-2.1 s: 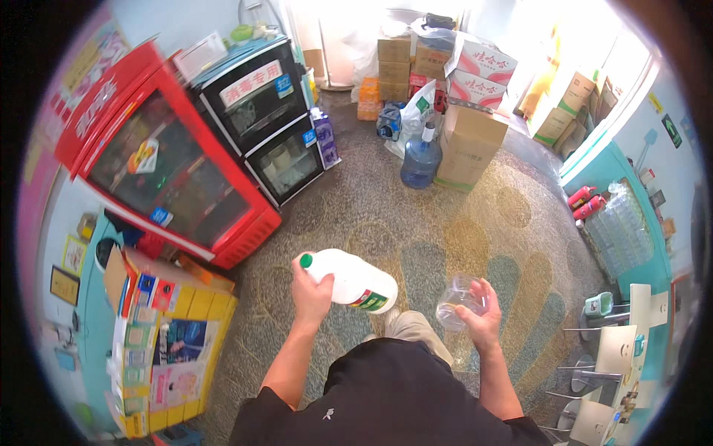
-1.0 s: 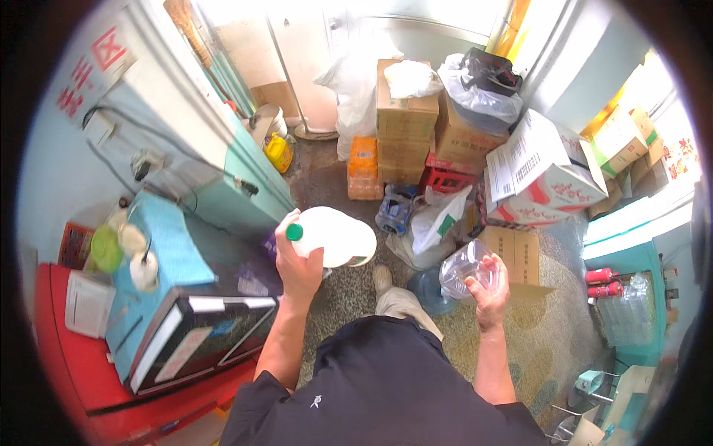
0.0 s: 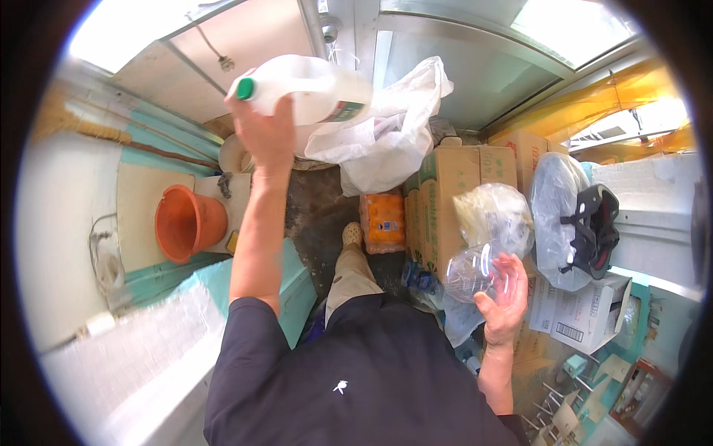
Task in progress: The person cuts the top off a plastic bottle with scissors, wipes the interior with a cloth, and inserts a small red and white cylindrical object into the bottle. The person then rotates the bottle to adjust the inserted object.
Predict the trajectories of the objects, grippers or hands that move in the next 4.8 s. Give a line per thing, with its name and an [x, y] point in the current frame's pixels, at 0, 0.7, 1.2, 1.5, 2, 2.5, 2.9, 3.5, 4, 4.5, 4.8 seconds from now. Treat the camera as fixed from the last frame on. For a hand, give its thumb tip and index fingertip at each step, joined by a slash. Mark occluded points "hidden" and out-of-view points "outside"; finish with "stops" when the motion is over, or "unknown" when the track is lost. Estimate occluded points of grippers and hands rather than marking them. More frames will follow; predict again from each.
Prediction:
white plastic jug with green cap: [305, 91] [351, 105] [372, 112] [381, 115] hidden hidden hidden hidden hidden hidden hidden
clear plastic bottle bottom: [478, 274] [388, 92] hidden hidden hidden hidden hidden hidden hidden hidden hidden
large white woven sack: [384, 136] [384, 136] [387, 168] [398, 153] [371, 135] [371, 135] [371, 135] [371, 135] [371, 135] hidden hidden
left hand: [285, 95]/[250, 81] [374, 141]/[371, 117] [323, 154]/[321, 151] [345, 110]/[345, 96] [353, 231]/[346, 218] [403, 363]/[404, 356] outside outside outside outside outside
right hand: [478, 298]/[515, 255] [383, 118]/[421, 74] [368, 152]/[371, 117] [390, 152]/[395, 122] [399, 303]/[404, 278] [387, 377]/[387, 371] [423, 373]/[429, 367] [487, 412]/[487, 415] [480, 445]/[479, 445] outside outside

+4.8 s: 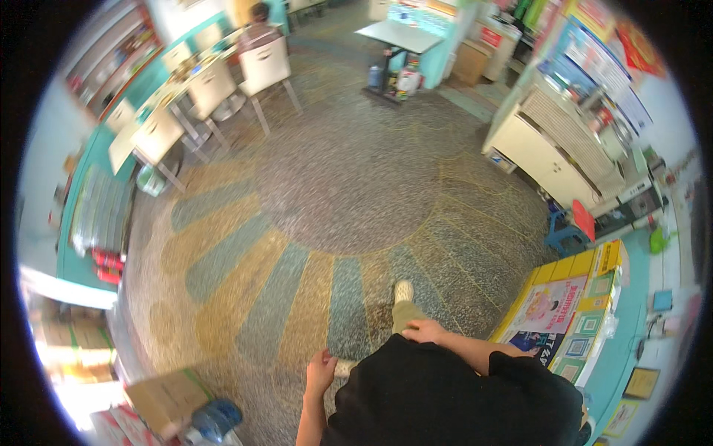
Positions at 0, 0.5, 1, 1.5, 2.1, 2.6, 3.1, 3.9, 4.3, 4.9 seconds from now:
clear plastic bottle top with white cap and handle: hidden hidden hidden hidden hidden hidden [511, 32] [511, 32] [511, 32] [530, 39]
left hand: [334, 358]/[326, 349] [342, 299]/[340, 296] [394, 140]/[389, 140] [433, 117]/[430, 120] [439, 66]/[436, 68] [455, 63]/[452, 64] [488, 50]/[485, 52] [509, 30]/[505, 28] [505, 30]/[503, 30] [529, 32]/[529, 32]
right hand: [401, 333]/[406, 324] [479, 211]/[478, 210] [488, 238]/[486, 244] [506, 155]/[505, 157] [499, 114]/[499, 118] [502, 81]/[503, 86] [518, 78]/[519, 83] [548, 80]/[548, 82] [543, 75]/[544, 79] [532, 38]/[533, 39]

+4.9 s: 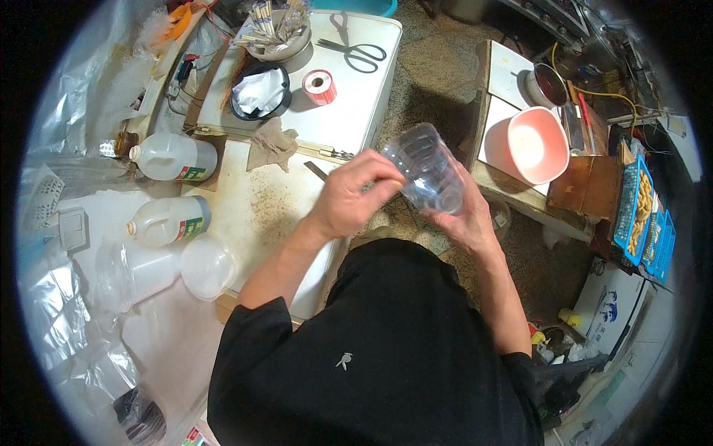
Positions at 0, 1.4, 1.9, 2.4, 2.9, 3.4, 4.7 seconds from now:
clear plastic bottle top with white cap and handle: [423, 171] [490, 203] [447, 167] [392, 174] [302, 93] [164, 193] hidden
left hand: [394, 187]/[397, 182] [506, 264]/[485, 160] [443, 157]/[430, 145] [358, 161]/[354, 156] [305, 184]/[287, 176] [103, 207]/[108, 203] unknown
right hand: [425, 208]/[451, 159] [467, 219]/[499, 206] [481, 234]/[490, 190] [427, 229]/[422, 213] [310, 145]/[310, 160] [284, 176]/[278, 180] [324, 144]/[323, 149]

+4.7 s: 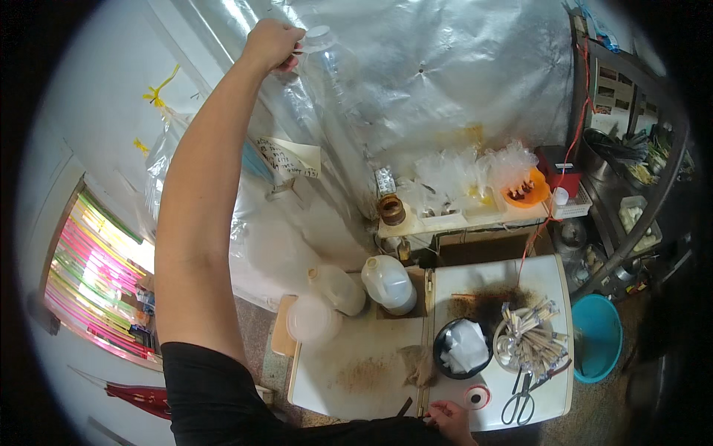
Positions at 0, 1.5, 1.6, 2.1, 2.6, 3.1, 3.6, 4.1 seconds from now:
clear plastic bottle top with white cap and handle: [328, 69] [381, 370] [366, 380] [344, 401] [343, 435] outside outside [371, 445]
left hand: [300, 31]/[299, 41] [372, 318]/[376, 315] [353, 329]/[360, 322] [313, 404]/[321, 373] [312, 423]/[309, 424] [315, 416]/[321, 408] outside/[329, 438] [333, 427]/[364, 386]
right hand: [430, 410]/[429, 407] [368, 406]/[420, 324] [361, 407]/[403, 333] [351, 426]/[385, 361] [341, 445]/[381, 388] outside/[382, 420] outside/[378, 444] outside/[405, 415]

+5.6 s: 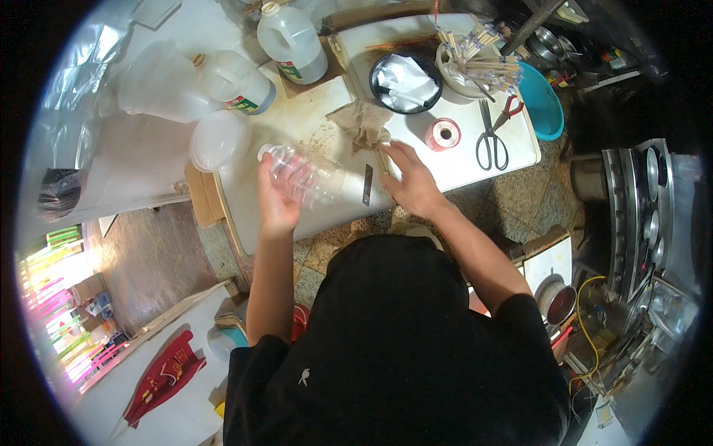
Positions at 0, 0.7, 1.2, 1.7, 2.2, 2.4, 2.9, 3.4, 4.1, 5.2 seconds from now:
clear plastic bottle top with white cap and handle: [306, 177] [276, 165] [316, 170] [320, 168] [317, 168] [314, 164] [303, 167] [320, 158] [319, 171] [317, 169]
beige cloth: [362, 123] [290, 179] [299, 171] [298, 165] [298, 166] [297, 164] [299, 188] [311, 169] [313, 179] [317, 187]
left hand: [263, 157]/[285, 153] [234, 156]/[251, 146] [267, 154]/[289, 128] [267, 150]/[293, 122] [246, 158]/[292, 120] [253, 145]/[286, 125] [236, 135]/[282, 117] [261, 130]/[301, 117] [254, 147]/[309, 122] [243, 149]/[311, 119]
right hand: [385, 175]/[385, 146] [307, 183]/[298, 170] [308, 183]/[291, 159] [303, 169]/[286, 152] [316, 169]/[293, 147] [305, 198]/[289, 173] [325, 210]/[304, 181] [335, 199]/[319, 188] [336, 224]/[308, 191] [337, 226]/[309, 183]

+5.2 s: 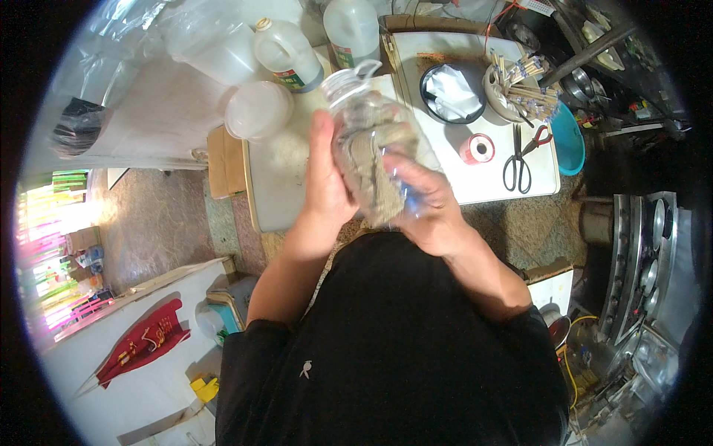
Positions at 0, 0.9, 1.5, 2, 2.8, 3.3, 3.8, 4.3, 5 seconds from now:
clear plastic bottle top with white cap and handle: [377, 149] [370, 141] [362, 126] [363, 134] [352, 136] [368, 146] [350, 154] [342, 160] [343, 150]
beige cloth: [377, 165] [371, 152] [373, 148] [366, 171] [463, 185] [463, 169] [448, 183] [430, 167] [430, 167]
left hand: [310, 111]/[377, 101] [303, 116]/[375, 100] [296, 93]/[344, 90] [314, 95]/[343, 101] [275, 103]/[337, 90] [331, 151]/[322, 92] [326, 145]/[304, 106] [332, 151]/[315, 134] [360, 159]/[334, 135]
right hand: [382, 209]/[369, 160] [388, 200]/[384, 119] [404, 184]/[387, 142] [394, 192]/[371, 155] [492, 150]/[470, 153] [489, 157]/[475, 152] [451, 172]/[452, 164] [471, 180]/[493, 162] [466, 151]/[490, 144]

